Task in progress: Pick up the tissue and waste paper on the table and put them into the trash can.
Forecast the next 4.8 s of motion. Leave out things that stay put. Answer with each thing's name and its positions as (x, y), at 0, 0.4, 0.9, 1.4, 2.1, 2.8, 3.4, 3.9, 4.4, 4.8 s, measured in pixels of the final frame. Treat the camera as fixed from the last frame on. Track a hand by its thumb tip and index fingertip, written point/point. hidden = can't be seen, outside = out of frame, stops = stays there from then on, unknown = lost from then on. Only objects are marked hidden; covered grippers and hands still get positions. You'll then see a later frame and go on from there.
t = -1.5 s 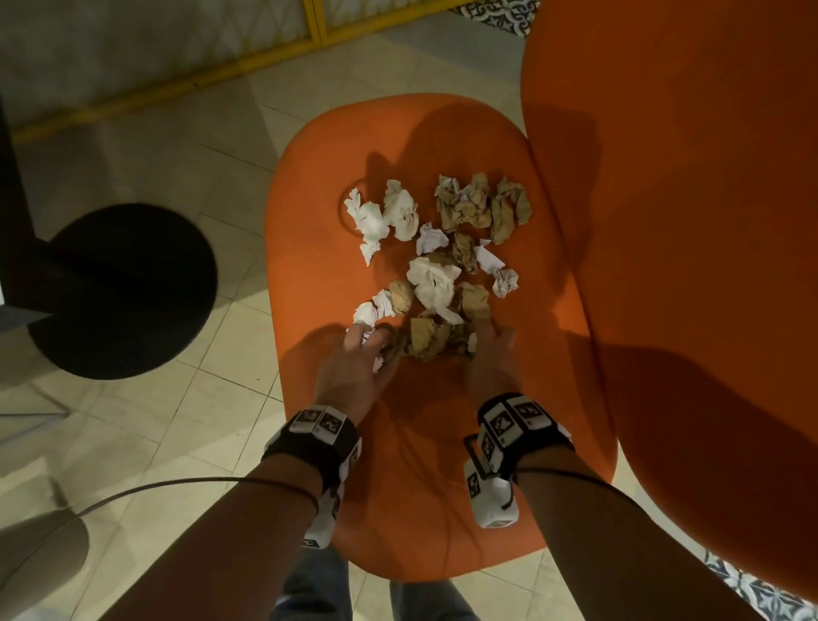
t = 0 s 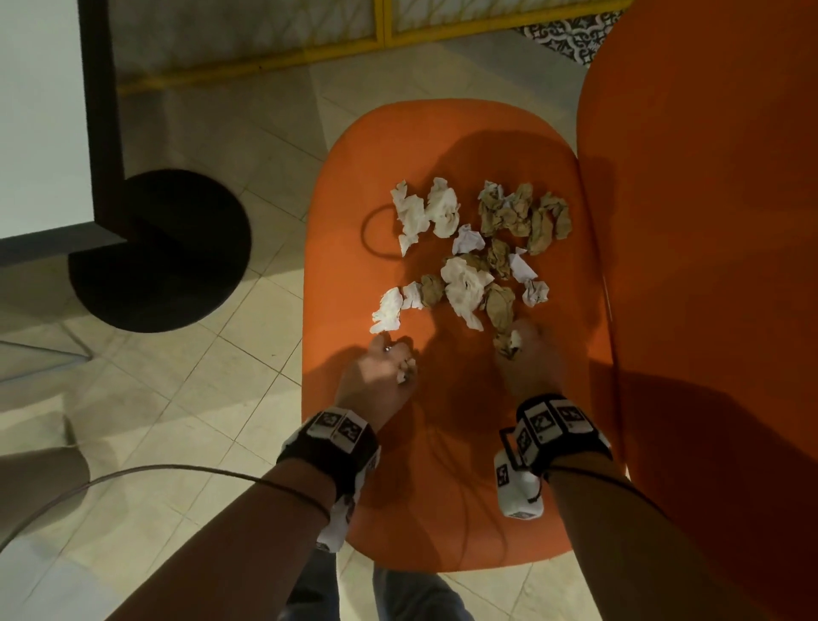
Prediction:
bunch of white, lilac and brown paper scraps: (403, 369) (323, 387) outside outside outside outside outside hidden hidden hidden
bunch of brown paper with white scrap: (509, 343) (466, 378) outside outside outside outside outside outside outside hidden
left hand: (414, 372)/(411, 356) (344, 377)/(341, 375) outside outside outside outside outside outside outside (95, 476)/(116, 480)
right hand: (494, 352)/(508, 324) (447, 382)/(460, 372) outside outside outside outside outside outside (77, 598)/(68, 581) (354, 461)/(355, 439)

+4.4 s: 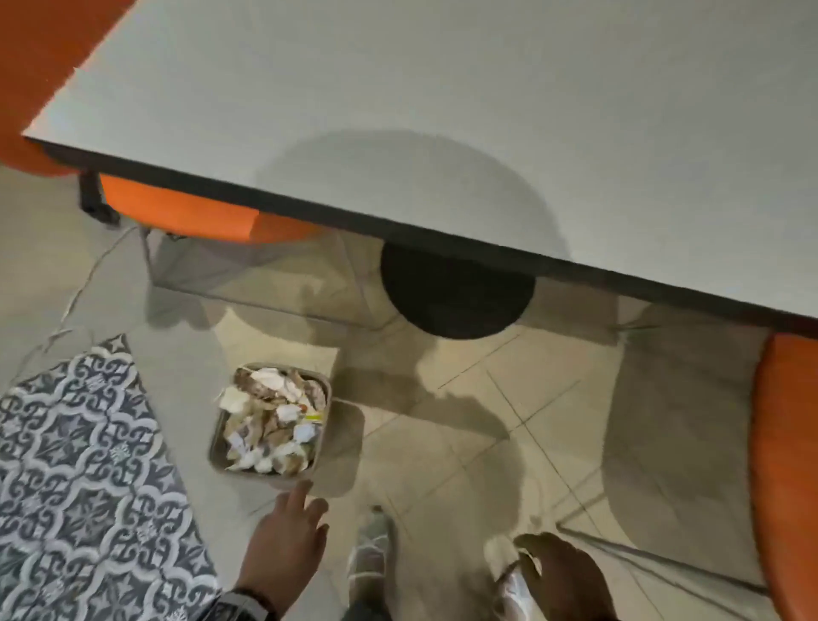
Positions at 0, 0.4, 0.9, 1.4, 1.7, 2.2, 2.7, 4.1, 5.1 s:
bunch of crumpled white tissues: outside outside outside outside outside outside outside outside (203, 425)
bunch of brown and lilac crumpled paper: outside outside outside outside outside outside outside outside (268, 406)
left hand: (318, 592)/(321, 549) (663, 514)/(650, 520) outside outside outside outside outside outside (236, 421)/(219, 417)
right hand: (520, 599)/(514, 577) outside outside outside outside outside outside outside (267, 421)/(274, 396)

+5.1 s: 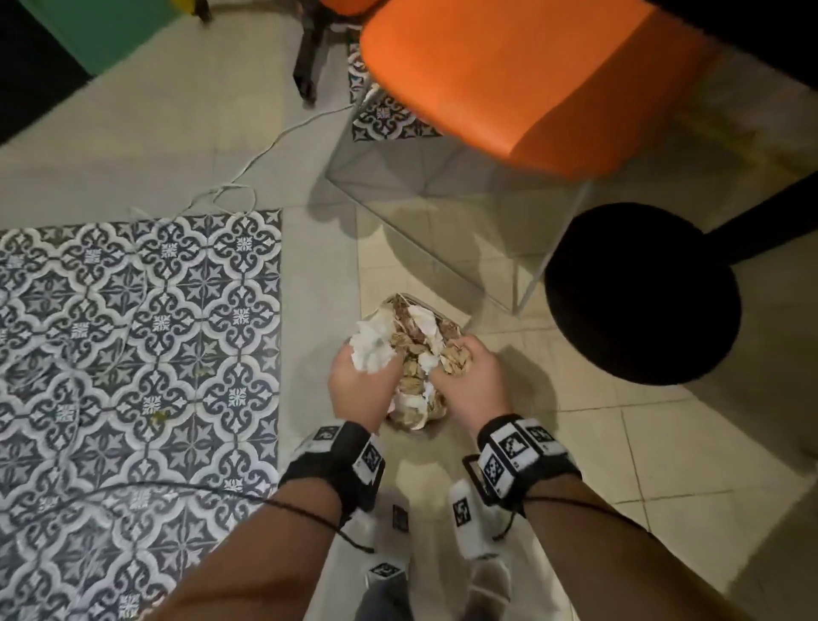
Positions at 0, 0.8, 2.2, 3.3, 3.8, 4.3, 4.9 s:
bunch of crumpled white tissues: (373, 346) (392, 350) (399, 355) (371, 371) stops
bunch of brown and lilac crumpled paper: (454, 360) (411, 355) (408, 378) (580, 509) hidden hidden hidden
left hand: (398, 355)/(379, 342) (406, 347)/(381, 337) (400, 384)/(388, 335) outside outside unknown
right hand: (429, 372)/(441, 347) (409, 356)/(421, 343) (434, 386)/(437, 339) outside outside unknown

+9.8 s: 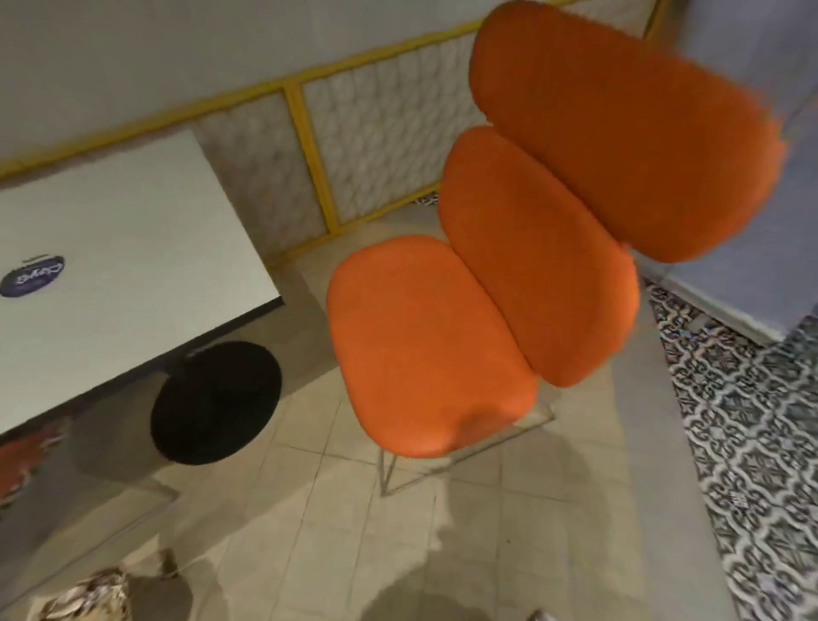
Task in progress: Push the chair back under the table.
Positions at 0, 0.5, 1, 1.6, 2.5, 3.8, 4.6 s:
orange padded high-back chair: (524, 275) (524, 275) (524, 275) (475, 269) (502, 257) (375, 209) (343, 196)

